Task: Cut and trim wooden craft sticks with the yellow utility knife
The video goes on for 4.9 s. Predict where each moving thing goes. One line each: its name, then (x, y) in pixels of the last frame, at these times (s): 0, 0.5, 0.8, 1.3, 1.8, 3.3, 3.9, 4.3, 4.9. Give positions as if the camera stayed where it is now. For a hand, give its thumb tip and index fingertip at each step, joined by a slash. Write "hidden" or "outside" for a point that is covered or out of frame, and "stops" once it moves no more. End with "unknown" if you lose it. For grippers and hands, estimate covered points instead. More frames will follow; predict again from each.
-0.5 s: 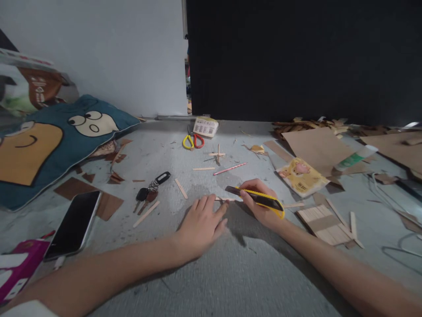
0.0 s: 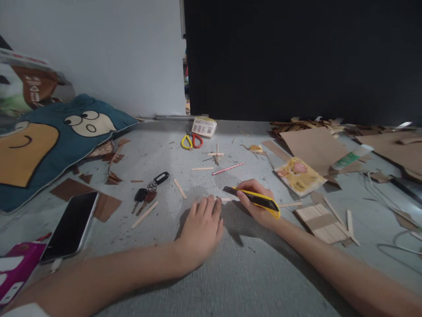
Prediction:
yellow utility knife: (257, 200) (257, 200) (258, 202) (256, 195) (251, 203) (246, 205) (244, 180) (245, 180) (231, 203)
wooden craft stick: (226, 199) (221, 202) (222, 202) (218, 200) (217, 197) (218, 196) (219, 199) (219, 198) (217, 196)
left hand: (218, 217)/(220, 200) (213, 217)/(219, 201) (215, 213)/(222, 201) (218, 217)/(221, 202) (220, 219)/(225, 203) (216, 218)/(222, 208) (214, 218)/(222, 209) (213, 218)/(224, 206) (215, 219)/(222, 209)
right hand: (237, 191)/(238, 192) (237, 193)/(234, 192) (240, 195)/(232, 193) (234, 182)/(226, 179) (228, 195)/(227, 196) (224, 195)/(223, 203) (223, 181)/(225, 189) (227, 178)/(224, 185) (222, 199)/(217, 197)

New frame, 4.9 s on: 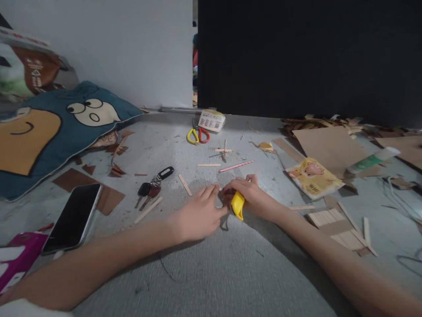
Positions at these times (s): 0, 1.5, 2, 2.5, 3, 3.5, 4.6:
yellow utility knife: (237, 202) (265, 197) (262, 196) (262, 201) (257, 207) (257, 199) (258, 205)
right hand: (228, 197)/(223, 195) (244, 184)/(237, 179) (235, 189)/(231, 192) (234, 194)/(231, 196) (233, 195)/(231, 202) (230, 192)/(234, 200) (232, 194)/(236, 203)

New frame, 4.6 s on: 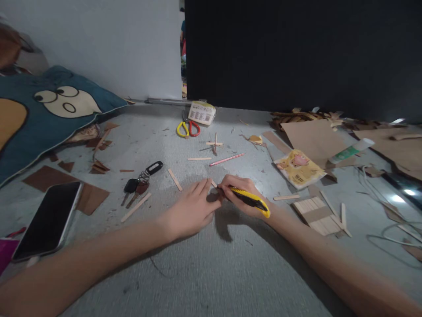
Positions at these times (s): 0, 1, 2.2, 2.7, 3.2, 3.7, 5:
yellow utility knife: (247, 197) (245, 172) (265, 176) (246, 203) (237, 215) (234, 208) (229, 209)
wooden craft stick: (216, 187) (217, 190) (214, 193) (213, 169) (219, 174) (219, 182) (213, 178)
left hand: (212, 210)/(224, 197) (212, 211)/(222, 198) (210, 190)/(203, 193) (210, 175)/(208, 188) (217, 185)/(218, 186) (214, 193)/(219, 190) (213, 187)/(213, 192)
right hand: (222, 188)/(226, 196) (222, 176)/(223, 181) (240, 165)/(236, 171) (232, 180)/(226, 171) (223, 191)/(216, 179) (220, 187)/(217, 189) (222, 188)/(219, 193)

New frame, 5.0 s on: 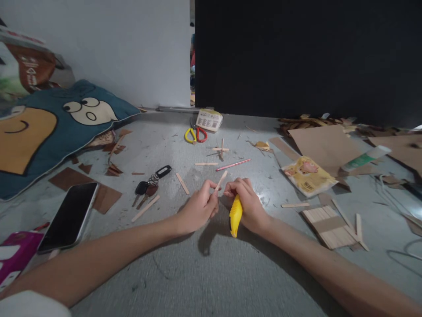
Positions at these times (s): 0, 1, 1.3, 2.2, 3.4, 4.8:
yellow utility knife: (235, 213) (268, 224) (248, 234) (249, 233) (246, 210) (249, 223)
wooden craft stick: (220, 182) (215, 177) (228, 190) (231, 192) (217, 186) (222, 185)
left hand: (220, 191)/(219, 196) (218, 186)/(212, 198) (225, 197)/(219, 211) (227, 202)/(221, 217) (217, 192)/(211, 200) (223, 190)/(216, 202)
right hand: (228, 192)/(226, 197) (249, 214)/(232, 196) (232, 220)/(225, 220) (234, 225)/(222, 222) (227, 194)/(214, 189) (234, 208)/(224, 205)

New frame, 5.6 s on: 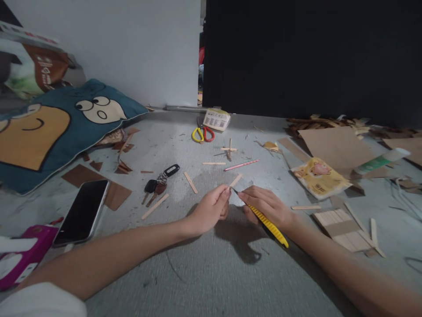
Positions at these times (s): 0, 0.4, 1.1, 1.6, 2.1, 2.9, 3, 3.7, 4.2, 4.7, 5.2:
yellow utility knife: (264, 221) (266, 217) (274, 213) (260, 221) (257, 219) (259, 223) (261, 220) (258, 226) (236, 205) (244, 201) (241, 207)
wooden craft stick: (233, 183) (231, 184) (228, 182) (230, 180) (230, 180) (228, 184) (229, 184) (228, 178) (222, 174) (228, 183) (237, 199)
left hand: (234, 189)/(226, 202) (234, 188)/(227, 203) (225, 184)/(219, 200) (226, 183)/(219, 199) (226, 184)/(219, 200) (225, 186)/(218, 202) (224, 186)/(218, 202) (221, 181)/(217, 198) (219, 177)/(216, 192) (226, 185)/(219, 202) (234, 206)/(228, 220)
right hand: (247, 204)/(235, 195) (244, 199)/(234, 193) (242, 193)/(239, 199) (242, 202)/(234, 195) (240, 201)/(231, 195) (238, 201)/(229, 199) (237, 202)/(230, 202) (236, 205)/(227, 201) (242, 192)/(232, 189) (237, 197)/(233, 198) (237, 205)/(232, 207)

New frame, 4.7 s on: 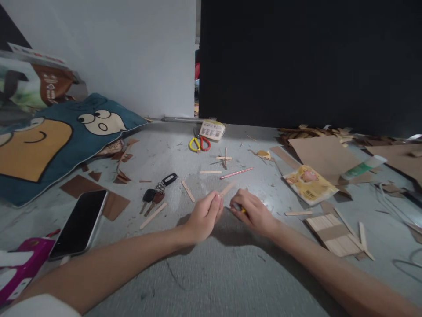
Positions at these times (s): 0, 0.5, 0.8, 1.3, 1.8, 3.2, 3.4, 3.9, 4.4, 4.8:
yellow utility knife: (240, 209) (238, 215) (238, 215) (238, 213) (238, 213) (242, 215) (241, 213) (240, 211) (246, 213) (256, 204)
wooden craft stick: (225, 191) (233, 207) (234, 207) (233, 205) (234, 205) (241, 207) (239, 205) (236, 202) (229, 196) (237, 197)
left hand: (223, 193)/(217, 210) (230, 213)/(226, 228) (230, 214)/(227, 229) (229, 213)/(226, 228) (229, 213)/(227, 228) (236, 217)/(227, 233) (236, 215)/(225, 230) (233, 215)/(234, 226) (228, 204)/(223, 220) (231, 207)/(225, 221)
right hand: (234, 205)/(230, 206) (234, 213)/(229, 215) (235, 213)/(231, 217) (233, 210)/(232, 217) (233, 210)/(232, 217) (234, 213)/(228, 213) (235, 213)/(227, 212) (234, 212)/(232, 215) (234, 213)/(239, 218) (233, 202)/(233, 203)

